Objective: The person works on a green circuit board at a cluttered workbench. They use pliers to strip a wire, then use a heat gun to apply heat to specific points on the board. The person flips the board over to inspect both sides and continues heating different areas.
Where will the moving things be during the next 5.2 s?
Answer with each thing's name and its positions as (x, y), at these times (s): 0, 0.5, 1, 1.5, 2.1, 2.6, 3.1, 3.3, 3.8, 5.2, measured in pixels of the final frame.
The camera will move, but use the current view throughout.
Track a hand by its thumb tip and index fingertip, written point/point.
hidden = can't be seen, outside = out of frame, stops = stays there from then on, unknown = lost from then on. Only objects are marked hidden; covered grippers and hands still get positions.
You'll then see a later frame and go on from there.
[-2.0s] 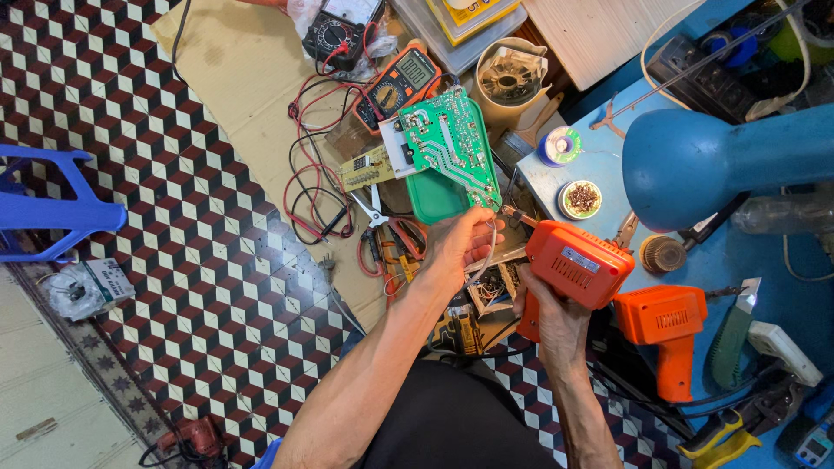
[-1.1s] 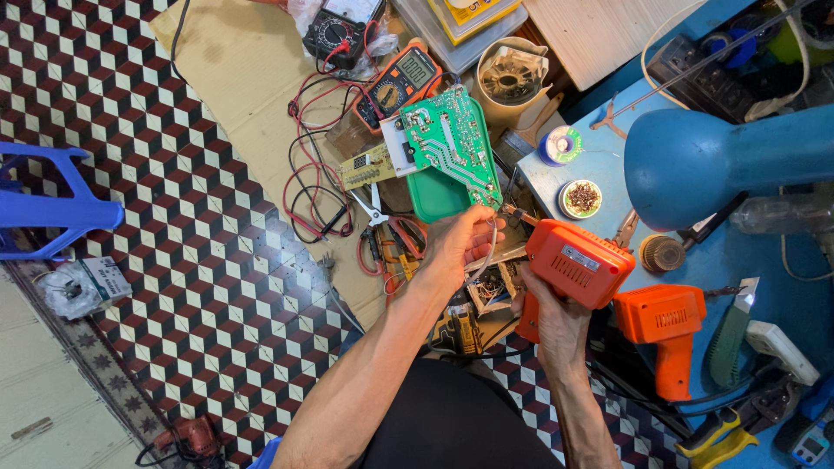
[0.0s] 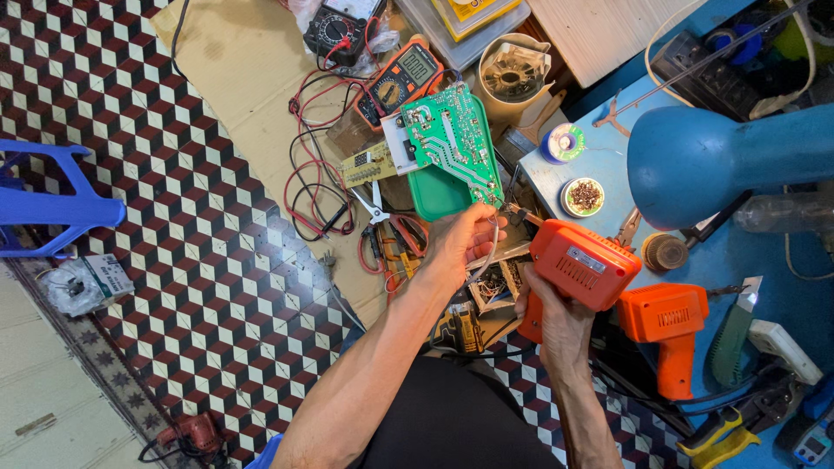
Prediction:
orange soldering gun: (581, 264) (578, 264) (635, 293) (631, 286) (601, 277) (574, 267) stops
right hand: (531, 272)/(532, 266) (527, 272)/(527, 269) (584, 280)/(591, 274) (582, 275)/(588, 272) (550, 277)/(551, 270) (526, 273)/(527, 269) stops

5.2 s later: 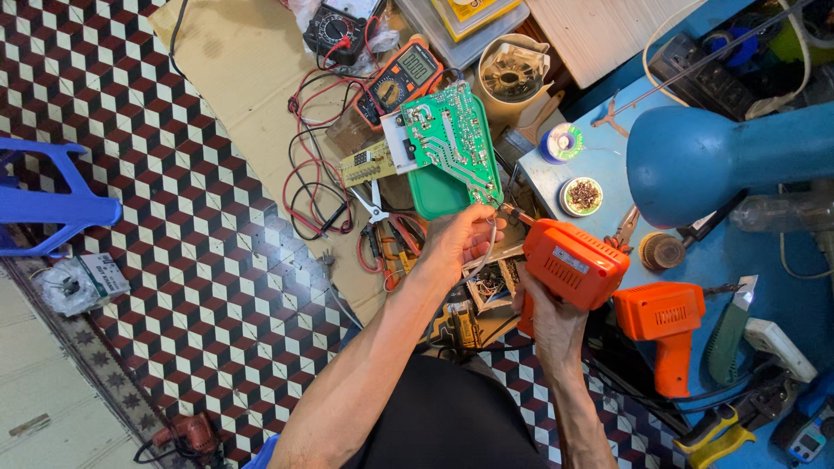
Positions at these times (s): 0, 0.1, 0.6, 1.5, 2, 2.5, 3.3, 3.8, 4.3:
right hand: (524, 271)/(525, 270) (525, 272)/(524, 271) (524, 272)/(525, 268) (523, 270)/(523, 268) (523, 270)/(523, 266) (525, 270)/(525, 268) (523, 270)/(523, 268) (522, 271)/(526, 263) (536, 271)/(544, 261)

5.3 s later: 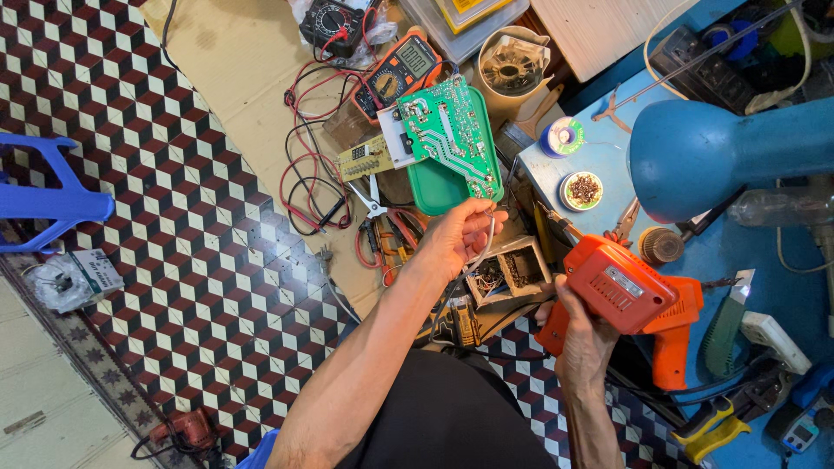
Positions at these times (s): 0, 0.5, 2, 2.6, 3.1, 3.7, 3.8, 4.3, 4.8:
orange soldering gun: (614, 285) (624, 288) (638, 268) (633, 268) (646, 288) (641, 295) (638, 292) (623, 286) (622, 282)
right hand: (565, 287)/(564, 277) (571, 287)/(574, 276) (591, 256)/(598, 252) (584, 257)/(593, 253) (595, 274)/(602, 266) (598, 287)/(583, 276) (599, 287)/(580, 276) (591, 278)/(567, 270) (589, 278)/(568, 265)

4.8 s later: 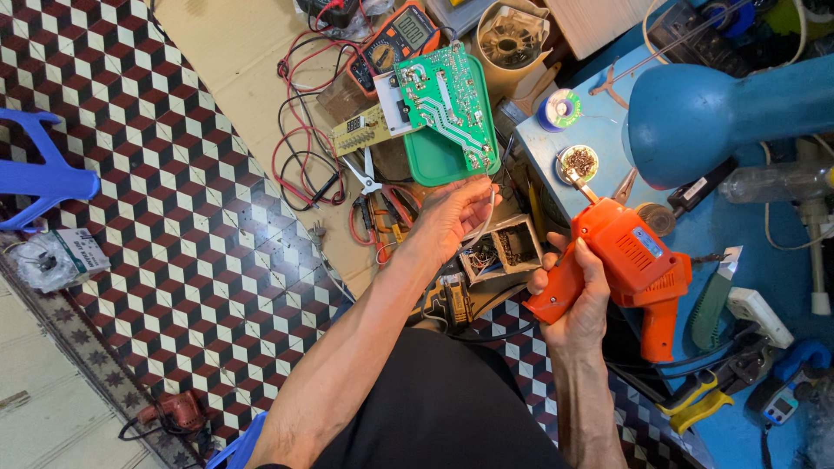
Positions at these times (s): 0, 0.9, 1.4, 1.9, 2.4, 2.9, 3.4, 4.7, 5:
orange soldering gun: (616, 251) (605, 242) (595, 242) (627, 255) (637, 255) (641, 243) (640, 245) (639, 239) (646, 256)
short white wire: (489, 215) (487, 214) (484, 216) (460, 217) (462, 210) (465, 205) stops
left hand: (483, 183)/(486, 180) (481, 182)/(480, 178) (479, 182)/(478, 179) (465, 177)/(462, 175) (464, 173)/(459, 170) (467, 177)/(463, 174) stops
right hand: (584, 246)/(563, 236) (570, 243)/(558, 229) (545, 249)/(540, 233) (575, 256)/(575, 247) (586, 254)/(591, 243) (594, 240)/(597, 234) (594, 239)/(593, 236) (592, 235)/(593, 234) (595, 243)/(600, 235)

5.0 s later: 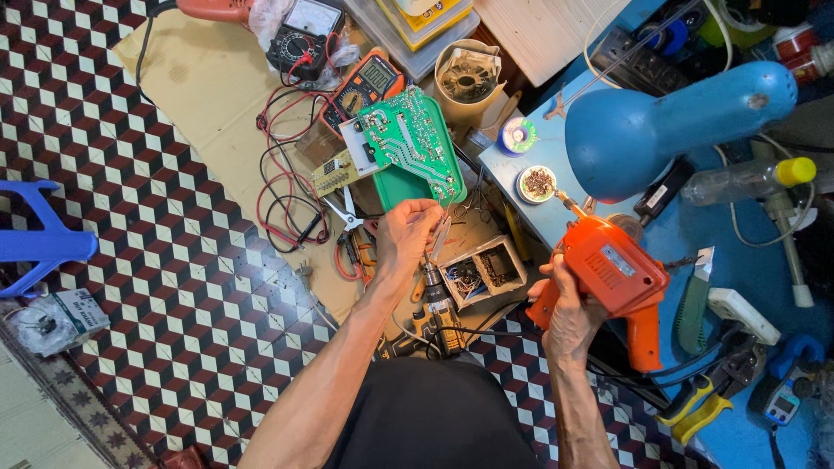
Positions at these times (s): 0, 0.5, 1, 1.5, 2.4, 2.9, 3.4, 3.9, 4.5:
orange soldering gun: (609, 267) (560, 267) (535, 260) (521, 254) stops
right hand: (559, 259)/(564, 251) (511, 275)/(512, 261) (487, 270)/(490, 258) (478, 268)/(480, 260) (477, 266)/(478, 261) (476, 262)/(478, 259) stops

